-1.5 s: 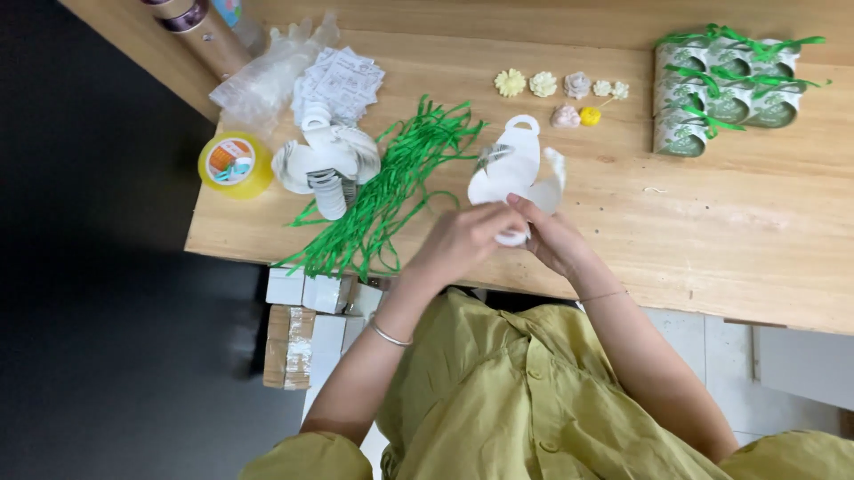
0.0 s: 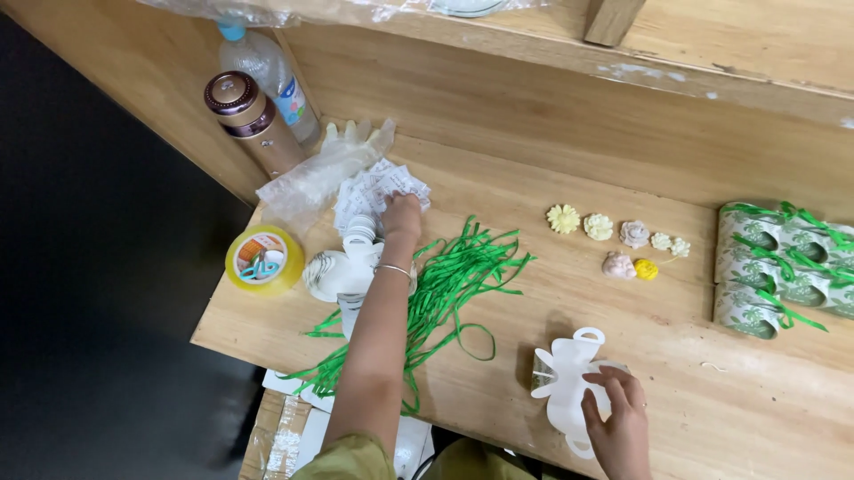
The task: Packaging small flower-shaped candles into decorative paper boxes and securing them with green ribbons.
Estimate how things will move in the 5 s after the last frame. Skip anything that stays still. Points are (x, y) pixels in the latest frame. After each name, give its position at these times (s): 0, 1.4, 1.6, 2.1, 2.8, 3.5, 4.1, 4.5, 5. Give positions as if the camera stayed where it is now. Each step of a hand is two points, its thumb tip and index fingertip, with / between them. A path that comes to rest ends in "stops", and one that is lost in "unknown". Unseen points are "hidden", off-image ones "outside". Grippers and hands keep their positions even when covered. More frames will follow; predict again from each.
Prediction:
small printed plastic bag: hidden (575, 430) (575, 421) (596, 412) (595, 427) (550, 375) (549, 388) (549, 396) (545, 395)
pale pink flower candle: (618, 265) (618, 265) (618, 265) (618, 265) (618, 265) (618, 265) (622, 270) (636, 286) (668, 327)
left hand: (411, 206)/(413, 205) (613, 405)/(605, 358) (602, 367)/(589, 359) (611, 366)/(601, 363) outside/(634, 374) (566, 417)/(559, 334) (562, 428)/(559, 343) (563, 434)/(561, 352) (562, 436)/(560, 351)
right hand: (586, 393)/(589, 378) (614, 388)/(606, 380) (612, 393)/(622, 380) (589, 415)/(623, 390) (590, 467)/(573, 449) (656, 298)/(663, 284) (613, 285)/(633, 261) (624, 299)/(641, 289) (655, 349)/(678, 312)

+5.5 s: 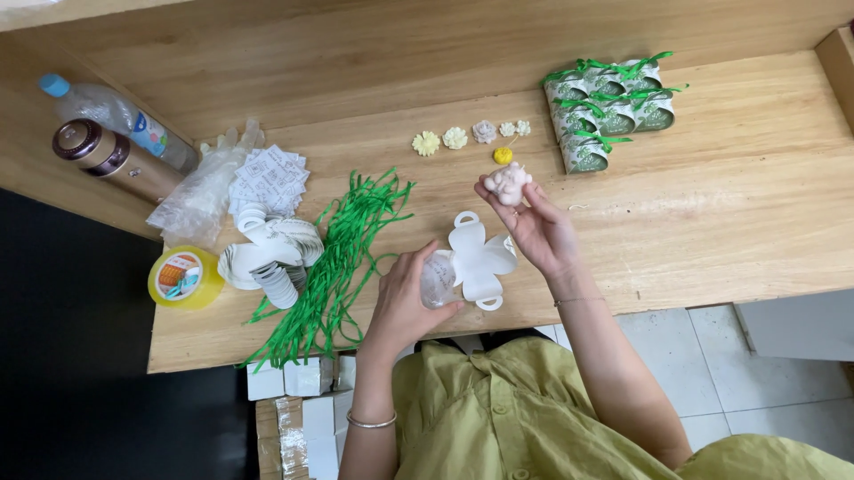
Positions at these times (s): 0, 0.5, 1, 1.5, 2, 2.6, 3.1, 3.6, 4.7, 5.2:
small printed plastic bag: (438, 277) (438, 276) (436, 275) (431, 258) (442, 256) (443, 253) (451, 257) (457, 260) (461, 251) (464, 254)
pale pink flower candle: (507, 184) (500, 191) (489, 208) (467, 230) (451, 244) (453, 243) (444, 255) (465, 264) (468, 254) (467, 265)
left hand: (461, 305)/(432, 239) (461, 305)/(431, 237) (459, 303)/(428, 233) (456, 288)/(414, 211) (452, 287)/(426, 209) (406, 245)/(398, 231) (440, 263)/(452, 249) (455, 266)/(462, 255) (442, 242)/(428, 218) (480, 288)/(441, 215)
right hand: (530, 184)/(508, 169) (524, 184)/(498, 180) (507, 191)/(477, 214) (476, 250)/(468, 213) (470, 252)/(461, 225) (468, 252)/(458, 227) (462, 256)/(456, 238) (486, 247)/(474, 240) (495, 228)/(493, 218) (484, 227)/(485, 224)

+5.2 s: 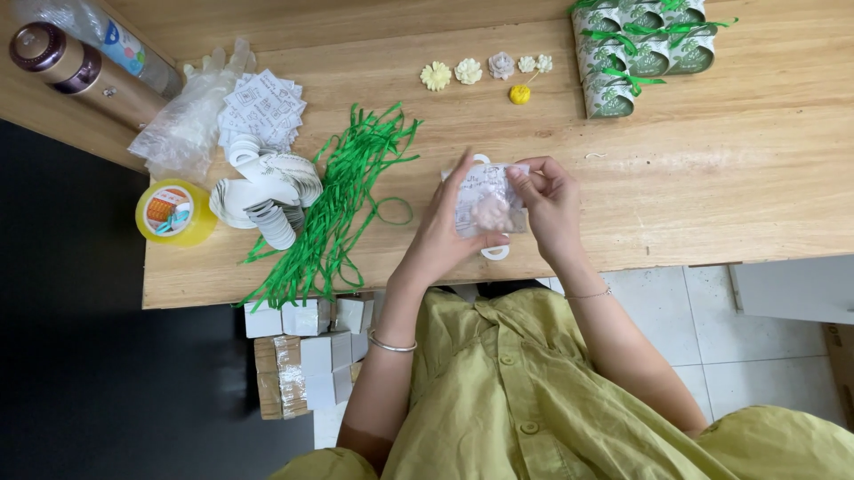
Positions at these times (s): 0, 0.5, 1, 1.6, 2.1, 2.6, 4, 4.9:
green and white paper gift box: (491, 237) (491, 237) (491, 237) (491, 237) (491, 237) (488, 182) (482, 201) (500, 202)
small printed plastic bag: (488, 200) (488, 202) (493, 207) (487, 188) (491, 222) (497, 222) hidden hidden
pale pink flower candle: (491, 212) (490, 213) (503, 211) (491, 184) (494, 210) hidden hidden hidden
left hand: (505, 238)/(468, 155) (502, 228)/(482, 175) (493, 223)/(486, 198) (486, 200)/(478, 195) (466, 209)/(433, 182) (494, 227)/(474, 181) (464, 226)/(450, 183) (493, 219)/(483, 193)
right hand: (512, 171)/(512, 169) (518, 172)/(528, 161) (519, 182)/(528, 168) (504, 199)/(494, 186) (486, 215)/(495, 206) (493, 223)/(507, 203) (493, 209)/(495, 191) (499, 216)/(495, 200)

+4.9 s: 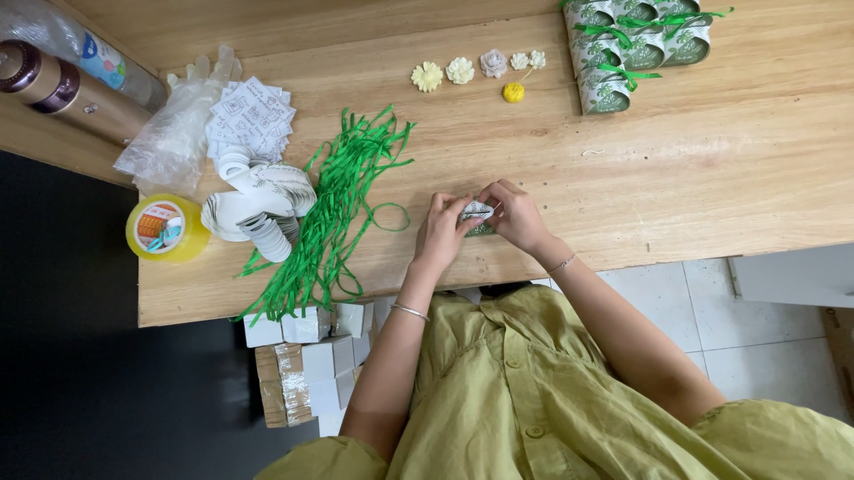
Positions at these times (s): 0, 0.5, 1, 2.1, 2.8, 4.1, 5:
green and white paper gift box: (478, 217) (483, 212) (482, 212) (456, 220) (455, 216) (470, 214) (469, 212)
green ribbon: hidden hidden hidden hidden hidden (477, 276) (458, 201)
left hand: (482, 220)/(471, 194) (483, 218)/(467, 192) (480, 213)/(469, 191) (352, 195)/(344, 193) (387, 190)/(386, 197) (468, 209)/(474, 200) (370, 162)/(382, 165)
right hand: (487, 218)/(482, 201) (502, 210)/(499, 203) (499, 216)/(501, 192) (474, 218)/(467, 215) (451, 205)/(450, 194) (480, 210)/(481, 211) (520, 216)/(511, 210)

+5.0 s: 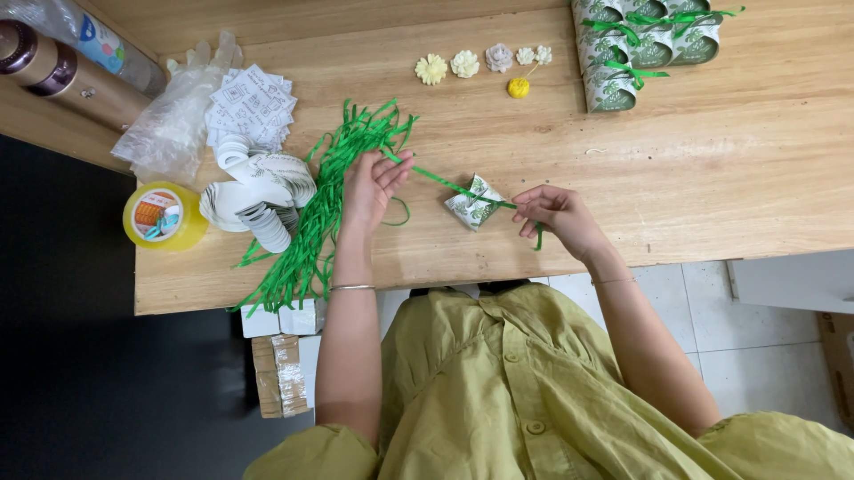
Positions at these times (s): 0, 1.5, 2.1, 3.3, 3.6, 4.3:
green ribbon: (464, 191) (480, 162) (486, 173) (475, 189) (476, 194) (479, 202)
left hand: (377, 149)/(389, 152) (491, 147)/(484, 137) (486, 173)/(482, 163) (372, 189)/(365, 194) (375, 206)/(365, 210) (474, 207)/(475, 191)
right hand: (526, 207)/(517, 201) (495, 167)/(491, 160) (492, 177)/(493, 175) (593, 181)/(590, 183) (592, 178)/(589, 180) (478, 212)/(484, 200)

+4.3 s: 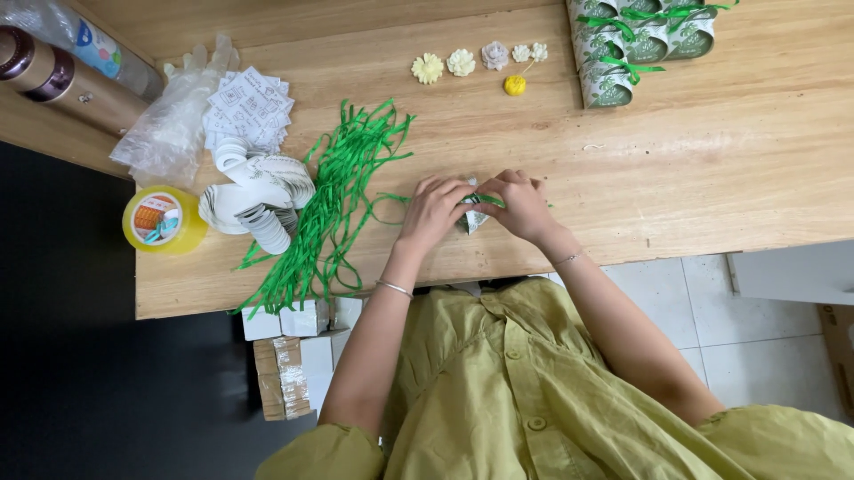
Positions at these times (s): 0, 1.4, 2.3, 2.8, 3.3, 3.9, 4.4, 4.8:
green ribbon: (475, 200) (470, 183) (473, 187) stops
left hand: (470, 205)/(471, 189) (467, 187)/(468, 181) (470, 186)/(456, 180) (468, 194)/(464, 191) (469, 192)/(471, 195) (444, 186)/(439, 176) (441, 189)/(429, 183) (436, 199)/(429, 195)
right hand: (474, 210)/(480, 198) (486, 179)/(481, 177) (475, 194)/(483, 178) (479, 192)/(485, 186) (480, 195)/(482, 192) (497, 196)/(498, 195) (507, 197)/(510, 196) (507, 190)/(518, 181)

